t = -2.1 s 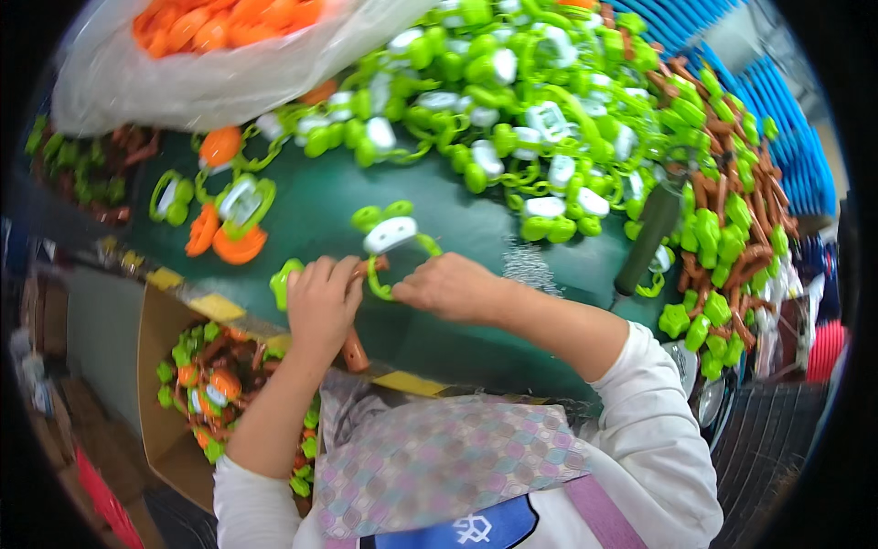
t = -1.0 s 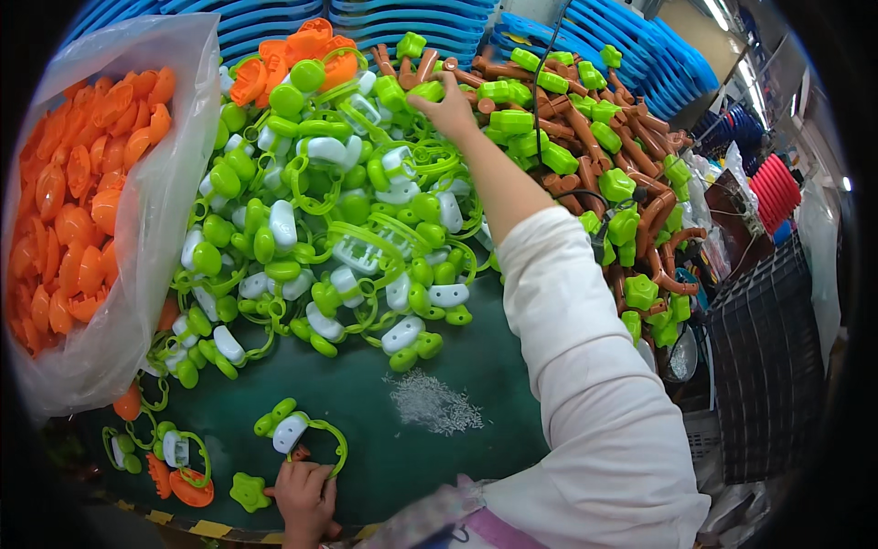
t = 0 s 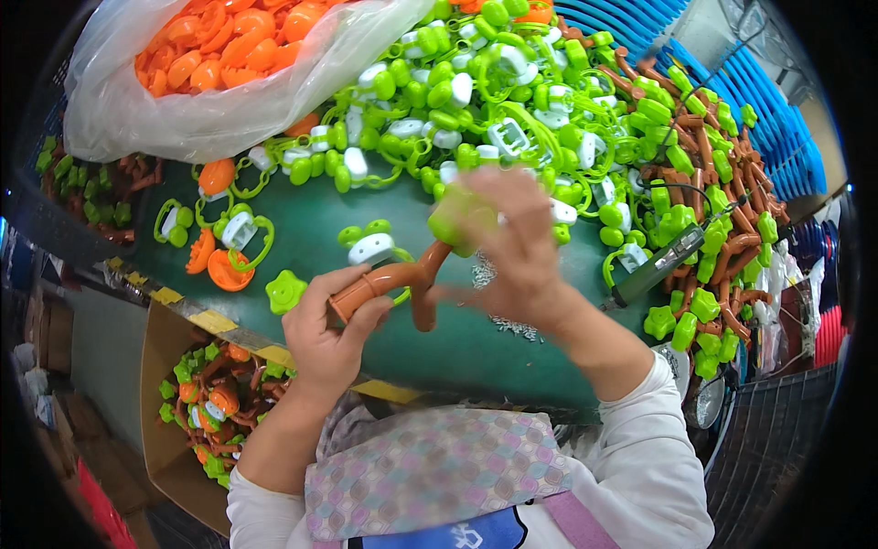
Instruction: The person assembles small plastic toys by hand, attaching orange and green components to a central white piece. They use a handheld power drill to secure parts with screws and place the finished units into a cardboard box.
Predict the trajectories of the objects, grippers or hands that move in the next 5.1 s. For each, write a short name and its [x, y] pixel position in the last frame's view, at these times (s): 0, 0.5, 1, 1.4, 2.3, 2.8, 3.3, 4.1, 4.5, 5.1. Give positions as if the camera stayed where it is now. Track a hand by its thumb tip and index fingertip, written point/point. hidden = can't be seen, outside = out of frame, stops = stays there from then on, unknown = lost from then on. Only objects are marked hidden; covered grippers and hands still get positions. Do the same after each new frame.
green ring frame with white piece: [373, 254] [373, 254] [373, 254] [373, 254] [373, 254] [373, 254] [373, 254] [375, 273] [359, 271] [355, 272]
brown branch with green star: [291, 295] [291, 295] [291, 295] [291, 295] [291, 295] [291, 295] [291, 295] [313, 310] [296, 312] [296, 312]
brown branch with green star: [416, 274] [536, 94] [593, 97] stops
brown branch with green star: hidden [595, 33] [572, 38] [606, 5] [411, 396] [421, 425] [428, 432] [465, 293] [446, 292] [436, 281]
left hand: [383, 299]/[358, 268] [416, 262]/[388, 212] [396, 286]/[396, 268] [421, 288]/[423, 264] [327, 333]/[337, 295] [380, 411]/[367, 370] [382, 417]/[371, 387] [381, 323]/[377, 304] [373, 328]/[368, 316] [370, 327]/[365, 317]
right hand: [431, 273]/[451, 198] [512, 166]/[465, 75] [555, 58]/[575, 53] [605, 28]/[613, 17] [371, 329]/[379, 361] [395, 424]/[380, 386] [389, 441]/[394, 410] [447, 281]/[433, 262] [429, 297]/[409, 284] [416, 280]/[406, 265]

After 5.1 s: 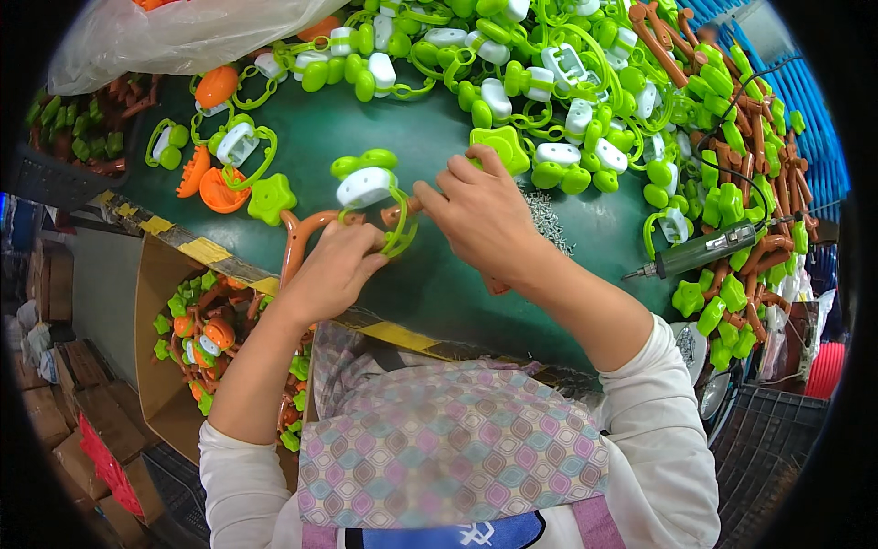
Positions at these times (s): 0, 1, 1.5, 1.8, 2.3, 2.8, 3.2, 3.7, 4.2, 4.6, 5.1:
green ring frame with white piece: [369, 196] [329, 194] [368, 185] [368, 185] [374, 159] [398, 171] [403, 156] [346, 164] [329, 143] [301, 158] [380, 229]
brown branch with green star: [296, 233] [296, 233] [296, 233] [297, 245] [282, 226] [307, 228] [313, 203] [284, 222] [249, 227] [258, 222] [310, 274]
brown branch with green star: [473, 215] [462, 195] [462, 195] [462, 195] [478, 184] [483, 207] [488, 222] [453, 202] [420, 208] [416, 194] [463, 258]
orange half shell: [224, 191] [257, 166] [313, 135] [370, 187] [390, 222] [360, 220] [381, 206] [374, 215] [358, 219] [346, 222] [395, 279]
left hand: [380, 261]/[376, 249] [233, 169]/[219, 156] [281, 149]/[286, 135] [386, 263]/[391, 235] [365, 237]/[370, 220] [359, 248]/[357, 210] [368, 238]/[374, 199] [359, 231]/[371, 192] [337, 225]/[318, 203] [338, 238]/[325, 203] [383, 288]/[369, 264]
right hand: [440, 211]/[429, 192] [351, 239]/[332, 218] [309, 167]/[321, 145] [416, 204]/[403, 190] [406, 247]/[399, 231] [378, 273]/[378, 253] [400, 258]/[374, 238] [443, 212]/[435, 174] [294, 218]/[299, 212] [275, 171]/[258, 142] outside

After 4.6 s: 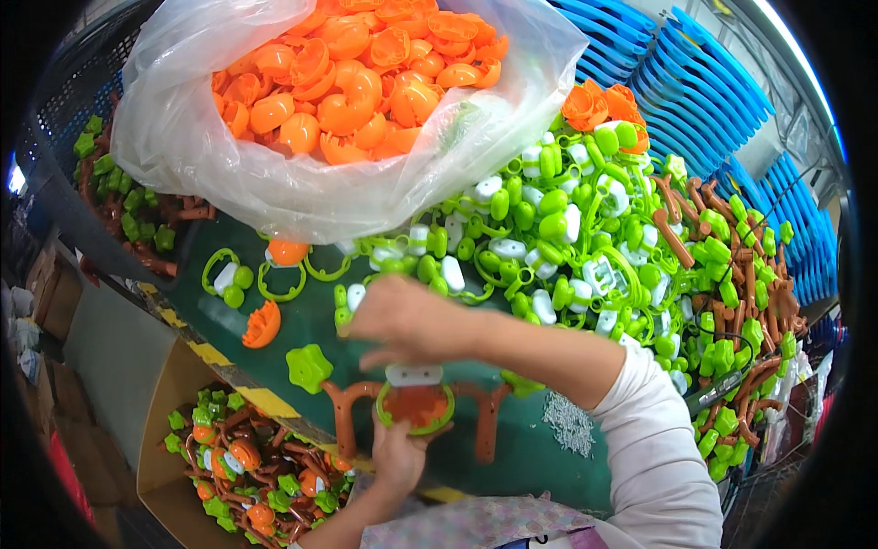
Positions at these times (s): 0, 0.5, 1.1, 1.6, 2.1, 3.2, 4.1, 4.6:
green ring frame with white piece: [414, 382] [437, 410] [419, 398] [426, 429] [429, 440] [544, 433] [551, 426] [546, 435]
brown branch with green star: [342, 401] [361, 437] [346, 412] [362, 423] [365, 418] [424, 373] stops
brown branch with green star: [488, 402] [501, 432] [486, 433] [490, 470] [487, 489] [519, 486] [526, 480] [521, 486]
orange half shell: [414, 406] [438, 445] [406, 420] hidden hidden hidden hidden hidden
orange half shell: hidden [379, 42] [446, 414] [436, 431] [440, 440] [465, 434] [464, 430] [463, 426]
left hand: [406, 418]/[391, 383] [424, 449]/[409, 426] [415, 432]/[403, 395] [428, 451]/[420, 412] [440, 448]/[427, 412] [472, 426]/[458, 402] [467, 423]/[454, 400] [468, 417]/[454, 396]
right hand: [368, 367]/[353, 337] [368, 53]/[378, 35] [467, 417]/[449, 383] [453, 460]/[431, 420] [461, 475]/[444, 426] [498, 431]/[490, 387] [541, 426]/[543, 424] [540, 443]/[544, 438]

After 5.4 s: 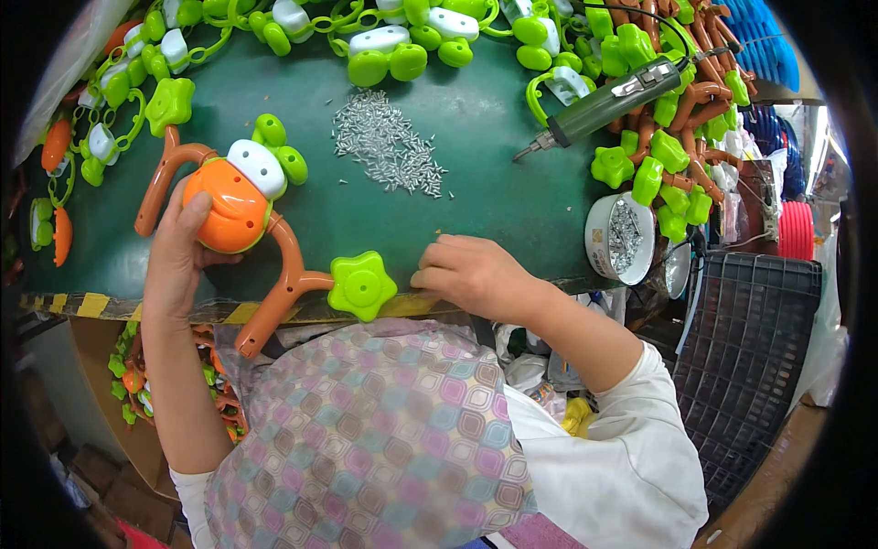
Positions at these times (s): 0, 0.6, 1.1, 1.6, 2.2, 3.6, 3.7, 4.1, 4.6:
green ring frame with white piece: [254, 172] [274, 176] [277, 179] [276, 175] [277, 169] [267, 152] [267, 152] hidden hidden
brown branch with green star: [173, 155] [181, 163] [182, 161] [183, 158] [181, 159] [181, 147] [181, 147] [200, 145] [182, 156]
brown branch with green star: [292, 281] [318, 289] [320, 289] [320, 283] [319, 282] [301, 271] [301, 271] [326, 272] [309, 277]
orange half shell: [225, 206] [248, 214] [251, 218] [251, 215] [254, 212] [241, 193] [241, 193] [256, 201] [253, 200]
dark green power drill: [610, 104] [610, 104] [610, 104] [521, 100] [436, 164] [328, 68] [308, 78] [244, 83] [300, 117]
left hand: [199, 186]/[216, 170] [240, 202]/[246, 181] [244, 212]/[244, 182] [248, 207]/[247, 181] [257, 198]/[253, 178] [252, 228]/[234, 205] [264, 233]/[222, 190] [309, 222]/[228, 164] [299, 214]/[215, 156]
right hand: [432, 296]/[419, 282] [293, 239]/[298, 227] [651, 105]/[666, 112] [595, 74]/outside [284, 289]/[259, 166] [456, 56]/outside [409, 104]/outside [135, 240]/[156, 111] [211, 279]/[148, 182]

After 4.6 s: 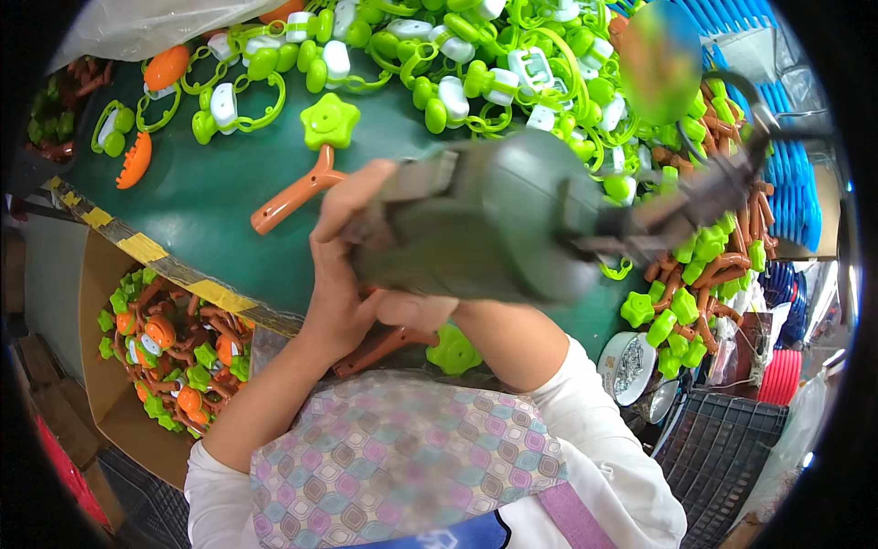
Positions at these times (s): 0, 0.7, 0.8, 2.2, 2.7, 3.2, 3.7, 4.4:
green ring frame with white piece: hidden [402, 231] [402, 229] [411, 242] [385, 216] [404, 219] [391, 217] [404, 245]
brown branch with green star: [320, 178] [322, 174] [323, 173] [324, 171] [313, 161] [317, 166] [313, 165] [311, 171]
brown branch with green star: [403, 335] [399, 331] [400, 328] [402, 332] [388, 319] [397, 323] stops
dark green power drill: [473, 226] [587, 156] [593, 160] [456, 104] [591, 196] [615, 219] [587, 214] [497, 151]
left hand: [403, 277]/[356, 198] [390, 286]/[362, 205] [388, 285]/[361, 206] [391, 264]/[355, 210] [370, 260]/[368, 211] [418, 242]/[425, 219] [385, 264]/[377, 204] [392, 271]/[371, 207]
right hand: [357, 318]/[323, 207] [586, 159]/[540, 106] [613, 166]/[555, 103] [397, 156]/[358, 100] [586, 222]/[527, 142] [675, 259]/[606, 137] [651, 263]/[536, 112] [479, 201]/[392, 138]

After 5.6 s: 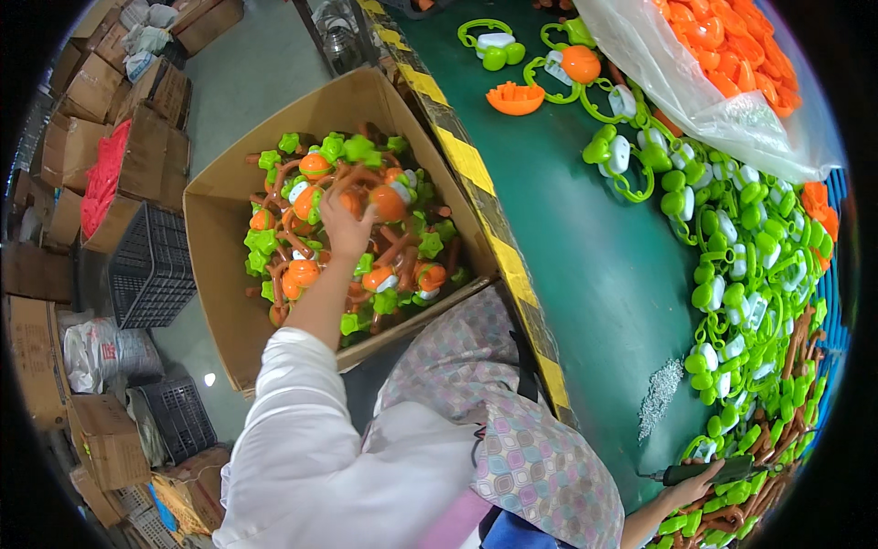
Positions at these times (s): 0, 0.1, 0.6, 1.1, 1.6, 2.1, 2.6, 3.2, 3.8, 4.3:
green ring frame with white piece: [402, 195] [422, 195] stops
orange half shell: [386, 203] [404, 197] stops
dark green power drill: [707, 472] [707, 474] [713, 468] [718, 459] [722, 470] [720, 473] [727, 466] [728, 454] stops
assembled orange and green toy: [346, 205] [339, 204] [309, 195] [237, 234] stops
assembled orange and green toy: [314, 165] [314, 165] [314, 165] [314, 165] [324, 173] [329, 131] [343, 147] stops
assembled orange and green toy: hidden hidden hidden [311, 198] [311, 198] [311, 198] [320, 209] [298, 355] [300, 360] hidden
assembled orange and green toy: hidden hidden hidden hidden hidden hidden hidden [317, 271] [317, 271] [328, 312]
left hand: [372, 208]/[332, 191] [352, 217]/[319, 218] [312, 221]/[306, 218] [227, 250]/[214, 252] [296, 189]/[283, 197] [296, 158]/[284, 163] [330, 241]/[300, 211] [286, 370]/[298, 347] [296, 348]/[287, 337] [318, 326]/[310, 292]
right hand: [722, 461]/[714, 457] [722, 462]/[714, 458] [723, 455]/[715, 455] [727, 447]/[730, 442] [719, 467]/[735, 445] [727, 453]/[726, 454] [731, 447]/[726, 450] [739, 441]/[739, 434] [735, 439]/[728, 436] [732, 438]/[720, 442]

